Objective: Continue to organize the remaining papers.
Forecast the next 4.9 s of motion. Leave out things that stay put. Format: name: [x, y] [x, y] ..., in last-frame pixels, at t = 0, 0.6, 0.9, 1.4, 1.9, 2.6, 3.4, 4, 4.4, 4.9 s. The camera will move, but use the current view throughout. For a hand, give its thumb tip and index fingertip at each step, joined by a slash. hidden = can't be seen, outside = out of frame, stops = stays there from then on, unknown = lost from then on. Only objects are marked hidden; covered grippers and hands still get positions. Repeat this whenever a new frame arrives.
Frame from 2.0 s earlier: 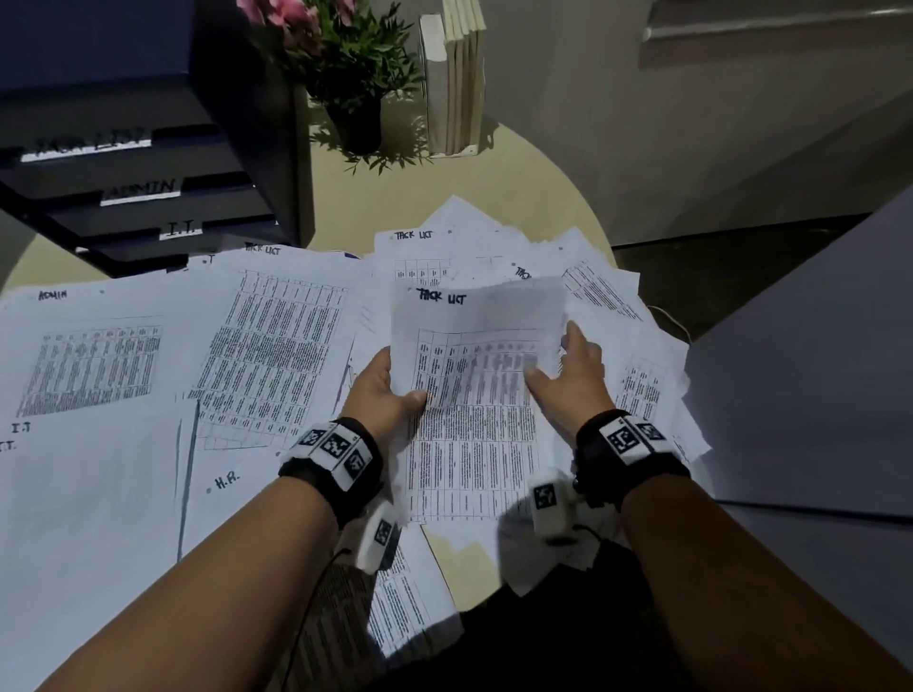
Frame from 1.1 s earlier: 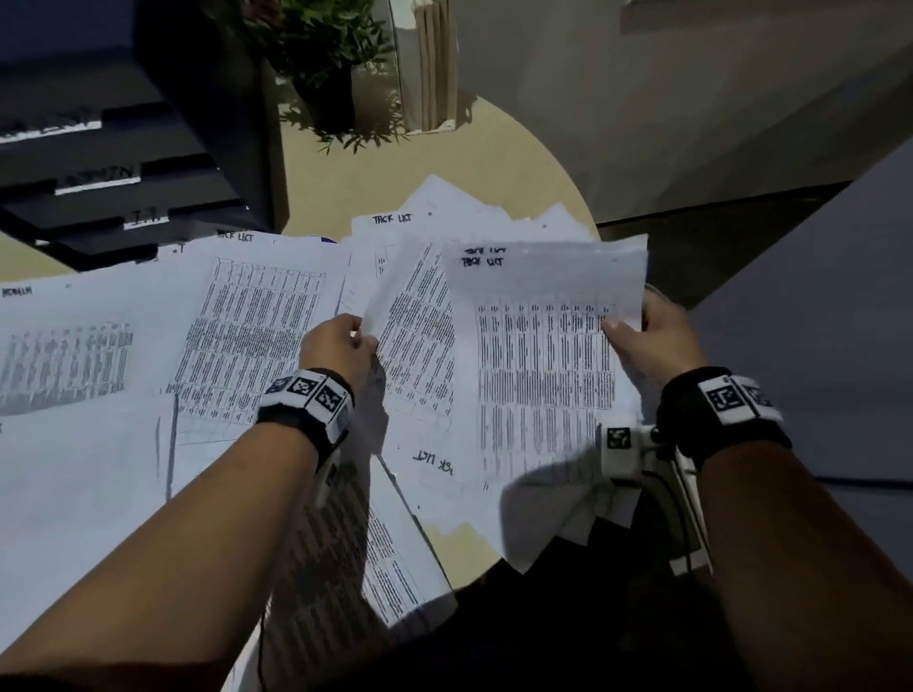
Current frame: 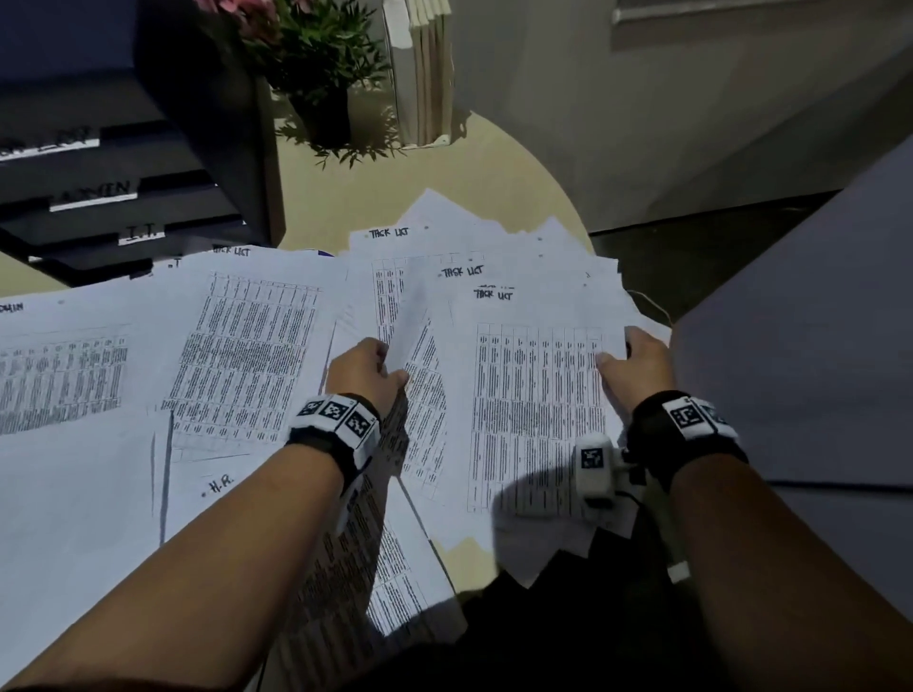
task list sheets bundle: [539, 411] [537, 367] [477, 372] [379, 314] [307, 336] [342, 322] [313, 297] [340, 352] [440, 302] [434, 341]
task list sheet: [456, 307] [493, 230] hidden hidden hidden hidden hidden hidden hidden hidden
H.R. table sheet: [421, 378] [396, 313] [367, 268] hidden hidden hidden hidden hidden hidden hidden
I.T. faint text sheet: hidden hidden hidden [478, 440] [478, 440] [510, 342] [561, 299] [538, 301] [519, 323] [421, 339]
left hand: [404, 370]/[384, 354] [348, 327]/[328, 289] [399, 320]/[385, 310] [320, 320]/[302, 300] [254, 356]/[199, 357] [273, 328]/[262, 297] [240, 301]/[221, 280] [264, 340]/[257, 334] [380, 291]/[414, 281] [364, 336]/[363, 340]
right hand: [603, 354]/[608, 352] [614, 339]/[621, 343] [545, 338]/[541, 330] [556, 356]/[561, 339] [501, 406]/[535, 353] [563, 295]/[539, 255] [628, 382]/[636, 379] [601, 329]/[596, 326] [538, 258]/[531, 256] [510, 320]/[519, 300]

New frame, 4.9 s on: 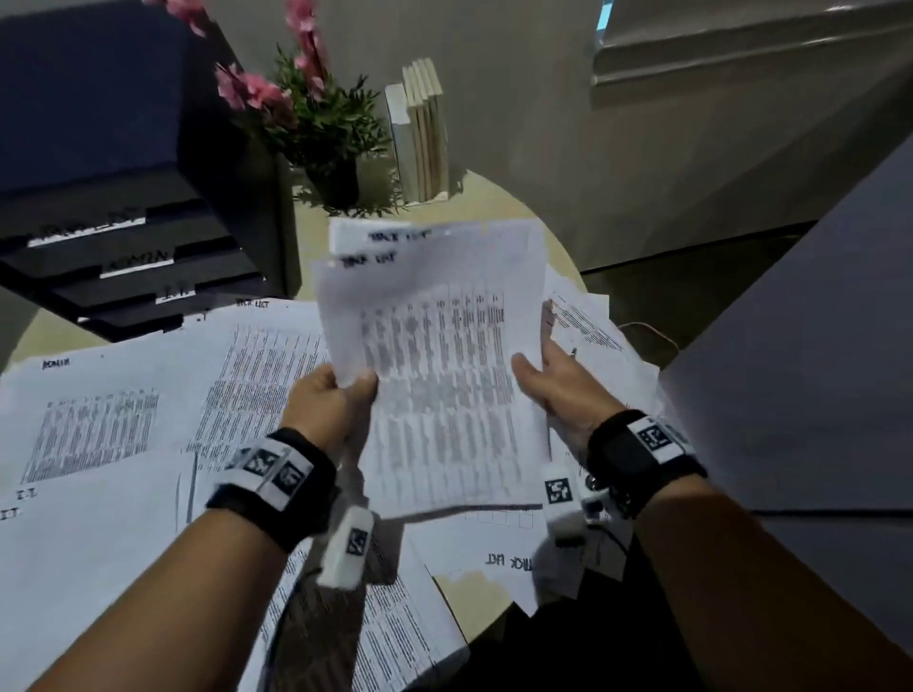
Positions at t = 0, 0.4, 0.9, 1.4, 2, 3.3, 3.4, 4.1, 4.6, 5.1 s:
task list sheets bundle: [435, 378] [484, 443] [477, 434] [403, 453] [396, 458] [340, 388] [343, 380] [398, 442] [446, 457] [363, 474]
H.R. table sheet: hidden hidden hidden hidden hidden hidden hidden [345, 410] [363, 436] [329, 410]
I.T. faint text sheet: [418, 376] [384, 384] [384, 401] [297, 386] [285, 386] [318, 389] [327, 385] [316, 351] [298, 367] [94, 450]
task list sheet: [492, 542] [492, 542] [492, 542] [492, 542] [514, 446] [426, 477] [422, 477] [438, 457] [457, 461] [391, 459]
left hand: [371, 376]/[370, 380] [399, 427]/[396, 417] [407, 416]/[395, 425] [335, 455]/[313, 442] [319, 453]/[302, 437] [375, 455]/[352, 434] [373, 458]/[351, 440] [358, 439]/[356, 432] [358, 436]/[317, 408] [260, 428]/[277, 409]
right hand: [503, 356]/[514, 337] [542, 403]/[555, 389] [549, 410]/[547, 397] [538, 419]/[559, 424] [572, 417]/[581, 425] [497, 411]/[523, 373] [496, 413]/[515, 371] [516, 390]/[520, 372] [540, 396]/[533, 374] [524, 342]/[525, 349]

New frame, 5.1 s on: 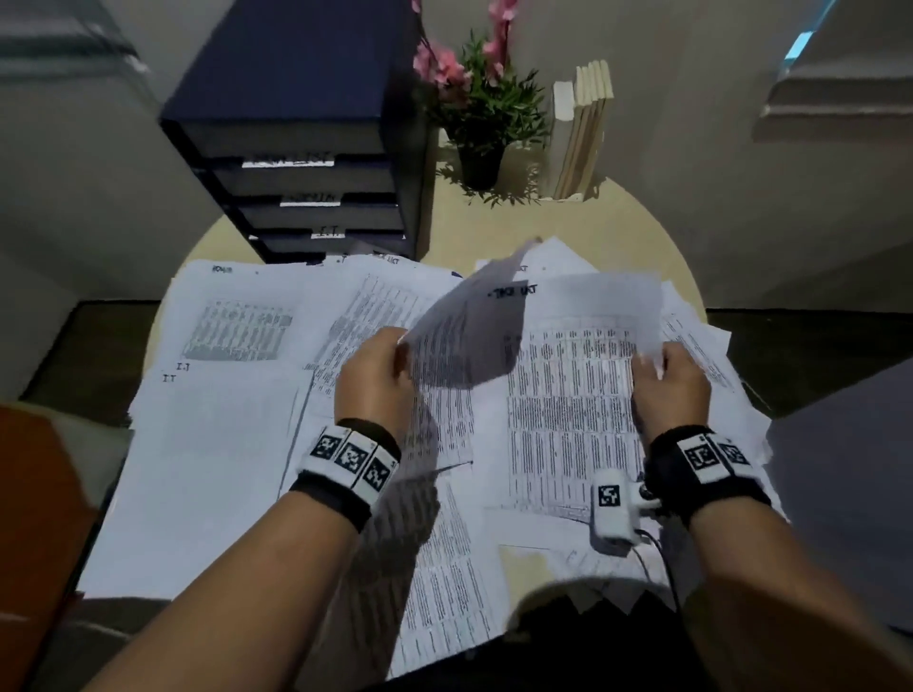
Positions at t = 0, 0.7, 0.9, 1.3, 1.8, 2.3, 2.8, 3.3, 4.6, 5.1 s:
task list sheets bundle: [571, 397] [368, 428] [287, 471] [333, 402] [381, 330] [361, 335] stops
H.R. table sheet: [449, 364] [155, 408] [162, 441] [205, 446] [147, 433] [214, 464] [259, 472] [342, 407] [387, 541] [367, 542]
I.T. faint text sheet: [273, 341] [14, 374] [34, 381] [40, 359] outside [80, 362] [159, 457] [100, 457] [213, 481] [200, 465]
task list sheet: [571, 399] [368, 432] [284, 471] [331, 402] [380, 330] [360, 337] stops
left hand: [389, 362]/[407, 349] [77, 456]/[94, 468] [86, 472]/[110, 481] [94, 456]/[114, 456] [15, 449]/[40, 461] [94, 464]/[113, 450] [137, 497]/[148, 476] [5, 493]/[21, 492] [123, 497]/[141, 444] [134, 487]/[143, 430]
right hand: [642, 352]/[640, 360] [427, 379]/[425, 392] [317, 415]/[316, 416] [213, 444]/[220, 436] [389, 355]/[411, 357] [338, 349]/[358, 327] [298, 456]/[300, 452] [390, 434]/[389, 423] [449, 522]/[467, 519] [427, 527]/[444, 486]

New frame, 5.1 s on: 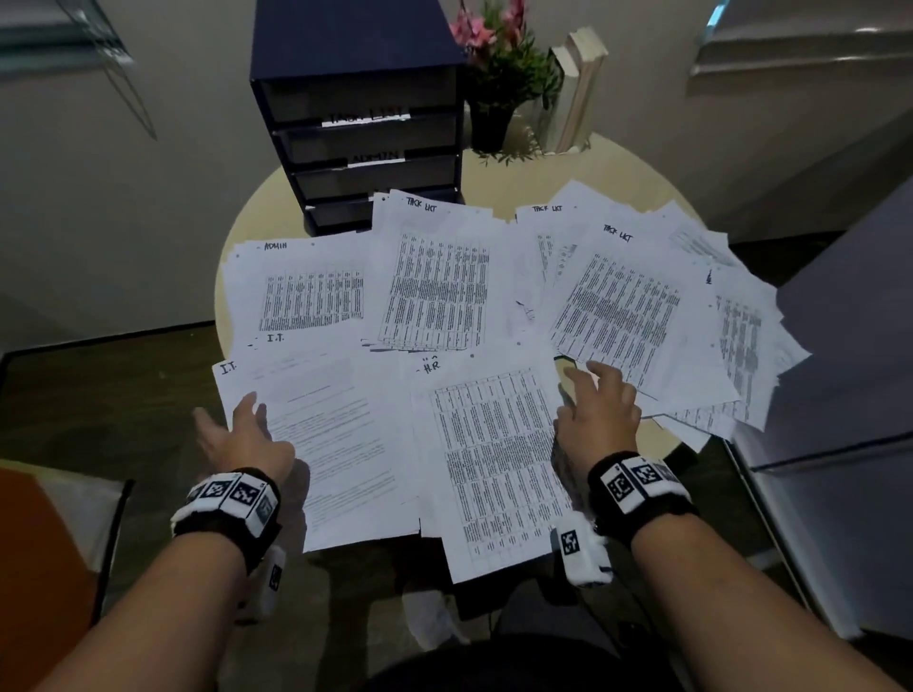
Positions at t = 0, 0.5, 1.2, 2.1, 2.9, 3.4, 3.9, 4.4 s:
task list sheet: [621, 317] [621, 317] [629, 310] [660, 297] [570, 337] [590, 330] [626, 330] [562, 290]
admin sheet: hidden hidden [645, 401] [667, 326] [535, 245] [565, 230] [588, 233] [531, 195]
task list sheet: [545, 243] [545, 243] [545, 243] [545, 243] [545, 243] [646, 271] [674, 273] [682, 214]
left hand: [268, 452]/[256, 401] [502, 325]/[480, 289] [590, 304]/[576, 288] [618, 285]/[628, 276] [528, 322]/[508, 298] [541, 312]/[535, 292] [587, 299]/[561, 290] [515, 285]/[525, 261]
right hand: [566, 412]/[569, 378] [689, 344]/[683, 340] [693, 297]/[699, 292] [743, 265]/[724, 260] [659, 286]/[669, 280] [709, 289]/[705, 288] [733, 279]/[740, 271] [798, 196]/[788, 192]

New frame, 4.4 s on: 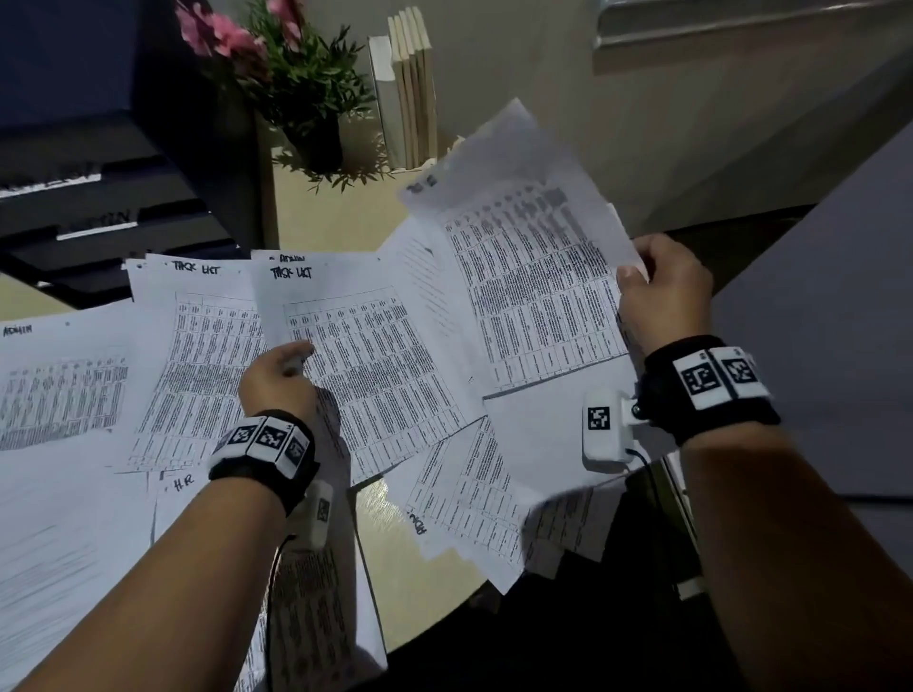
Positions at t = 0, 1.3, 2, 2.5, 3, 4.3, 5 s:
task list sheet: [371, 371] [386, 414] [391, 421] [349, 377] [434, 382] [336, 353] [352, 432]
task list sheet: [525, 264] [394, 410] [398, 417] [421, 401] [449, 382] hidden [364, 427]
I.T. lined text sheet: [421, 285] [421, 285] [403, 212] [431, 388] [445, 380] [490, 417] [460, 429]
admin table sheet: hidden hidden hidden hidden hidden [383, 414] [408, 319]
left hand: [287, 384]/[309, 345] [321, 416]/[297, 405] [322, 404]/[281, 360] [349, 358]/[367, 380] [382, 340]/[441, 364] [352, 412]/[328, 356] [337, 416]/[292, 368]
right hand: [632, 263]/[624, 254] [523, 311]/[534, 295] [521, 208]/[514, 205] [545, 465]/[480, 452] [414, 361]/[451, 308] [560, 396]/[565, 399] [535, 404]/[526, 377]

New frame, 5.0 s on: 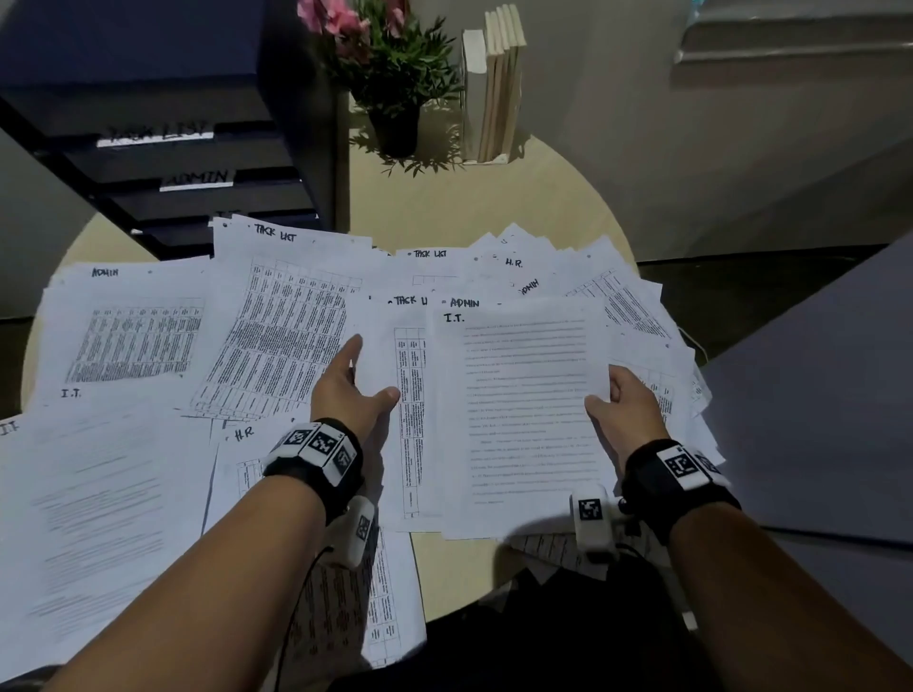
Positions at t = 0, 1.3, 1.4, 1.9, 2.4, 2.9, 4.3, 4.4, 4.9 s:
task list sheet: [407, 407] [390, 357] [350, 349] [156, 405] outside outside outside outside outside
task list sheet: [411, 407] [398, 356] [356, 348] [169, 403] hidden hidden outside outside outside
I.T. lined text sheet: [525, 414] [505, 410] [482, 380] [336, 434] [147, 529] [120, 515] [97, 556] stops
admin table sheet: [471, 305] hidden hidden hidden outside outside [61, 373] [77, 360] outside
left hand: [396, 389]/[358, 338] [356, 370]/[349, 362] [336, 374]/[328, 360] [180, 457]/[160, 433] outside outside outside outside outside
right hand: [588, 403]/[582, 376] [569, 379]/[567, 367] [554, 374]/[553, 367] [414, 409]/[410, 414] [240, 486]/[248, 494] [203, 493]/[197, 458] [173, 399]/[151, 385] [163, 401]/[167, 373] [51, 414]/[79, 425]

